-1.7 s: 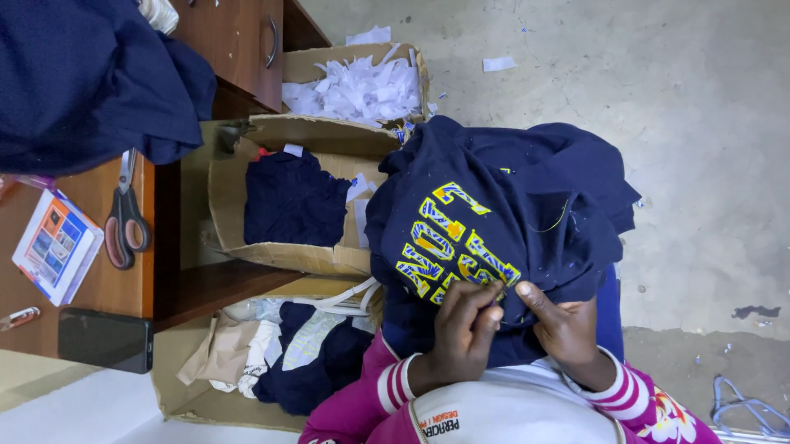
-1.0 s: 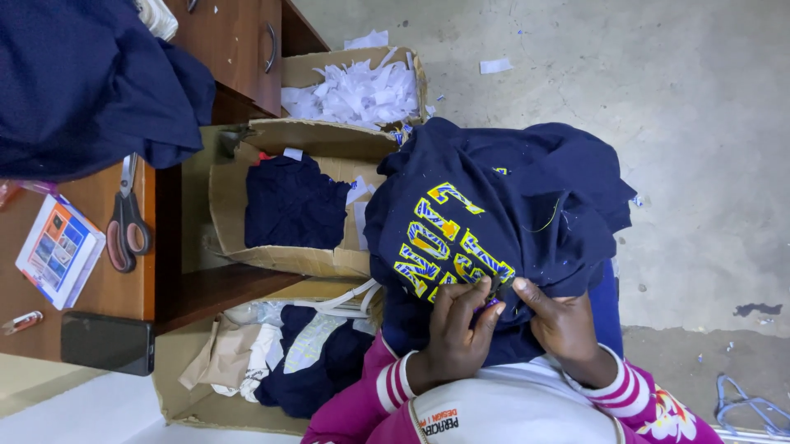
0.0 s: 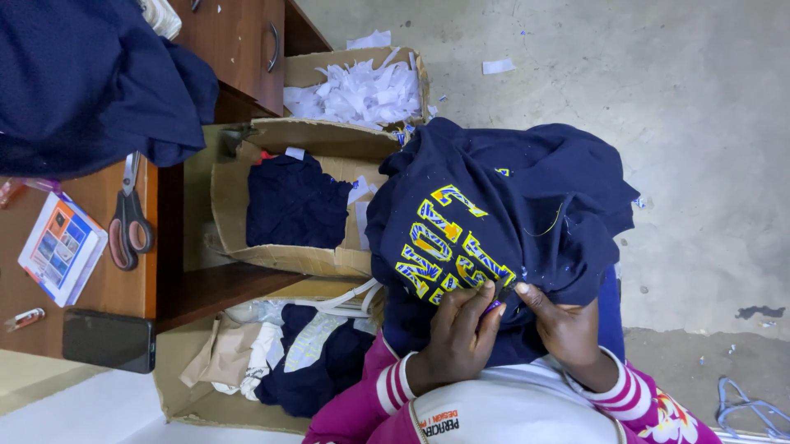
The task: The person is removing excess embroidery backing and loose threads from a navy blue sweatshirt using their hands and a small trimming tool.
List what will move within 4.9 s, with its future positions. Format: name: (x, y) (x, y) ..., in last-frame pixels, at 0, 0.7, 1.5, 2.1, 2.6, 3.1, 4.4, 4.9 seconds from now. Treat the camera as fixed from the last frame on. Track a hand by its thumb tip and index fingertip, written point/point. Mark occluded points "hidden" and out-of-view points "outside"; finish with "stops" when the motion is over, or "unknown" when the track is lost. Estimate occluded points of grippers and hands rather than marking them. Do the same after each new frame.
left hand: (501, 308)/(490, 283) (503, 303)/(514, 288) (492, 294)/(497, 267) (490, 295)/(495, 269) stops
right hand: (522, 286)/(530, 256) (547, 280)/(533, 261) (543, 280)/(533, 261) (540, 285)/(530, 282) (540, 284)/(528, 268) (539, 284)/(527, 273) (534, 288)/(528, 288) (530, 290)/(523, 274)

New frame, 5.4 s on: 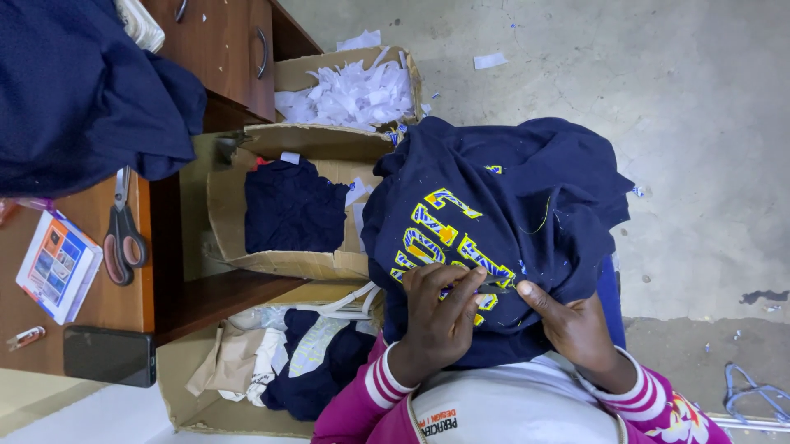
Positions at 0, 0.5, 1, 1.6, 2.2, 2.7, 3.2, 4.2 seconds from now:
right hand: (525, 286)/(518, 276) (520, 289)/(523, 309) (521, 287)/(518, 278) (523, 288)/(519, 265) (520, 289)/(519, 279) (521, 286)/(521, 262) (520, 288)/(514, 272) (521, 287)/(516, 285)

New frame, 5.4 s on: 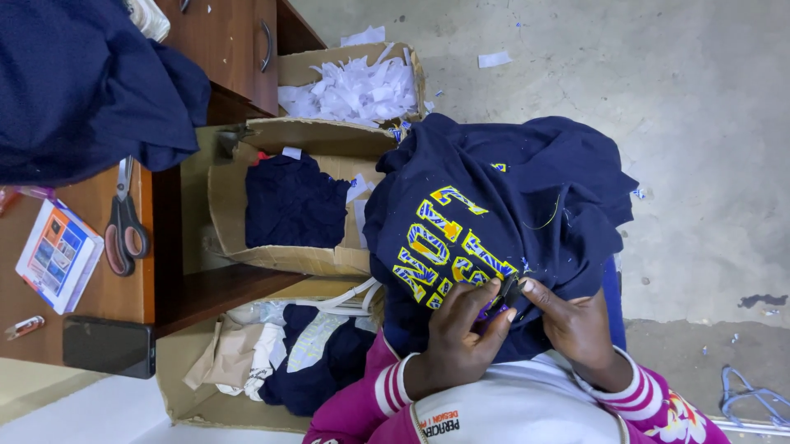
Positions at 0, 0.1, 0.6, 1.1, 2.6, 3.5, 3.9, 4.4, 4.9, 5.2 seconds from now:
navy sweatshirt with yellow lettering: (494, 238) (493, 238) (495, 237) (494, 238) (486, 244) (513, 261) (512, 256) (507, 263) (504, 255) (505, 249)
purple thread snips: (499, 301) (498, 301) (501, 300) (503, 298) (438, 258) (452, 175) (434, 249) hidden hidden hidden
left hand: (510, 314)/(498, 284) (509, 315)/(498, 284) (510, 315)/(499, 285) (510, 310)/(497, 279) (427, 251)/(441, 236) (467, 173)/(466, 141) (441, 245)/(446, 225) (395, 226)/(400, 219) (441, 278)/(456, 249) (442, 243)/(439, 208)
right hand: (527, 284)/(523, 266) (527, 287)/(524, 271) (527, 284)/(519, 264) (529, 283)/(519, 276) (474, 325)/(473, 281) (525, 340)/(514, 299) (589, 232)/(561, 222) (568, 295)/(552, 253) (555, 289)/(548, 271) (544, 289)/(535, 267)

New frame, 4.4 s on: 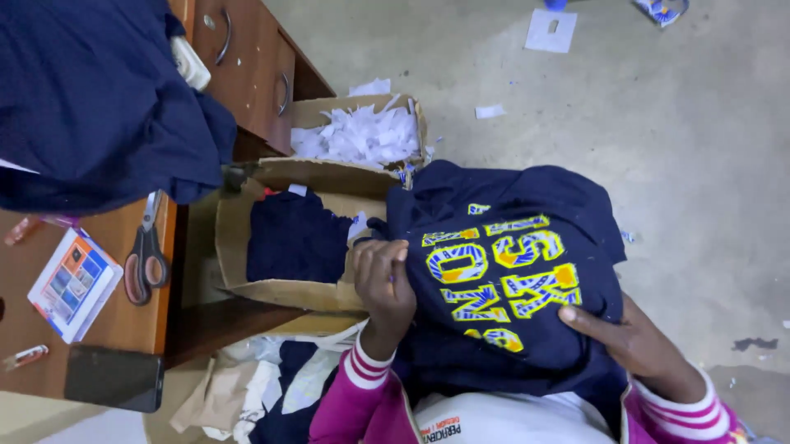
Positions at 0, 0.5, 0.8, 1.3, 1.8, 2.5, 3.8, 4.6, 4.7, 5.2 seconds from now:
navy sweatshirt with yellow lettering: (506, 284) (502, 277) (503, 274) (503, 269) (544, 274) (512, 277) (506, 274) (514, 280) (515, 278) (505, 283)
purple thread snips: hidden hidden hidden hidden (404, 298) (480, 311) (466, 315) (447, 260) (437, 263) (444, 292)
left hand: (402, 252)/(407, 245) (446, 299)/(459, 271) (445, 269)/(441, 236) (519, 363)/(541, 346) (416, 281)/(417, 264) (498, 324)/(477, 286) (486, 324)/(473, 280) (459, 253)/(462, 229) (450, 253)/(457, 226) (457, 286)/(443, 253)
right hand: (564, 314)/(547, 275) (552, 310)/(545, 293) (543, 311)/(532, 290) (574, 318)/(551, 293) (610, 298)/(576, 265) (563, 325)/(541, 289) (552, 318)/(541, 293) (583, 344)/(555, 303) (663, 287)/(589, 281) (566, 333)/(540, 275)

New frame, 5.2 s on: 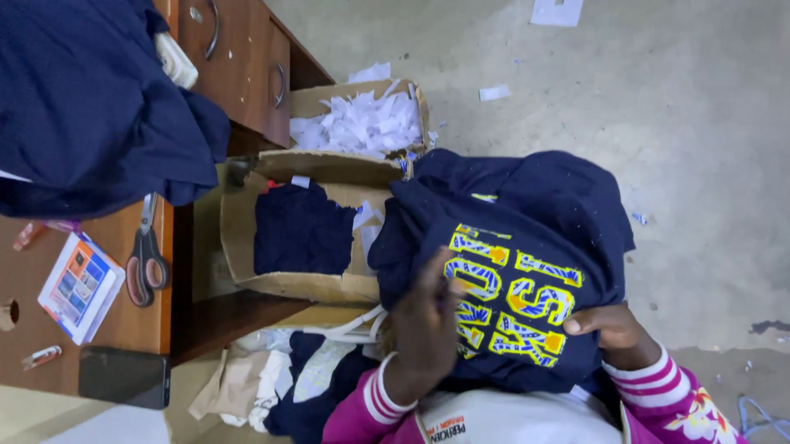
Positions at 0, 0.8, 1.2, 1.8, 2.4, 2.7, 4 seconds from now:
purple thread snips: (443, 291) (484, 309) (487, 309) (485, 311) (481, 315) (480, 317) (485, 312)
left hand: (456, 285)/(442, 251) (493, 317)/(479, 290) (492, 317)/(484, 295) (492, 315)/(485, 296) (489, 323)/(481, 299) (494, 323)/(488, 298) (488, 320)/(484, 298)
right hand: (568, 333)/(542, 273) (566, 337)/(545, 287) (567, 328)/(546, 291) (560, 342)/(543, 291) (568, 341)/(538, 288) (562, 346)/(535, 297) (542, 356)/(523, 318)

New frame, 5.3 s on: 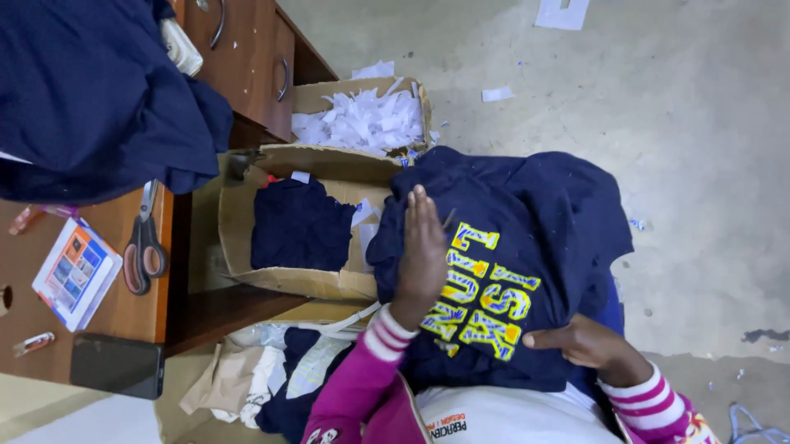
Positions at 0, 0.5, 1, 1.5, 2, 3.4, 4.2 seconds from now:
navy sweatshirt with yellow lettering: (494, 274) (498, 269) (495, 268) (501, 266) (510, 259) (501, 264) (505, 268)
purple thread snips: (444, 226) (440, 280) (446, 294) (449, 284) (502, 332) (486, 307) (502, 328)
left hand: (429, 236)/(432, 198) (455, 276)/(459, 244) (466, 288)/(474, 258) (475, 285)/(491, 266) (507, 340)/(537, 321) (491, 311)/(504, 290) (516, 339)/(522, 319)
right hand: (532, 341)/(511, 317) (559, 310)/(590, 317) (547, 299)/(532, 282) (544, 327)/(523, 309) (559, 299)/(543, 281) (550, 287)/(536, 300) (504, 283)/(505, 257)

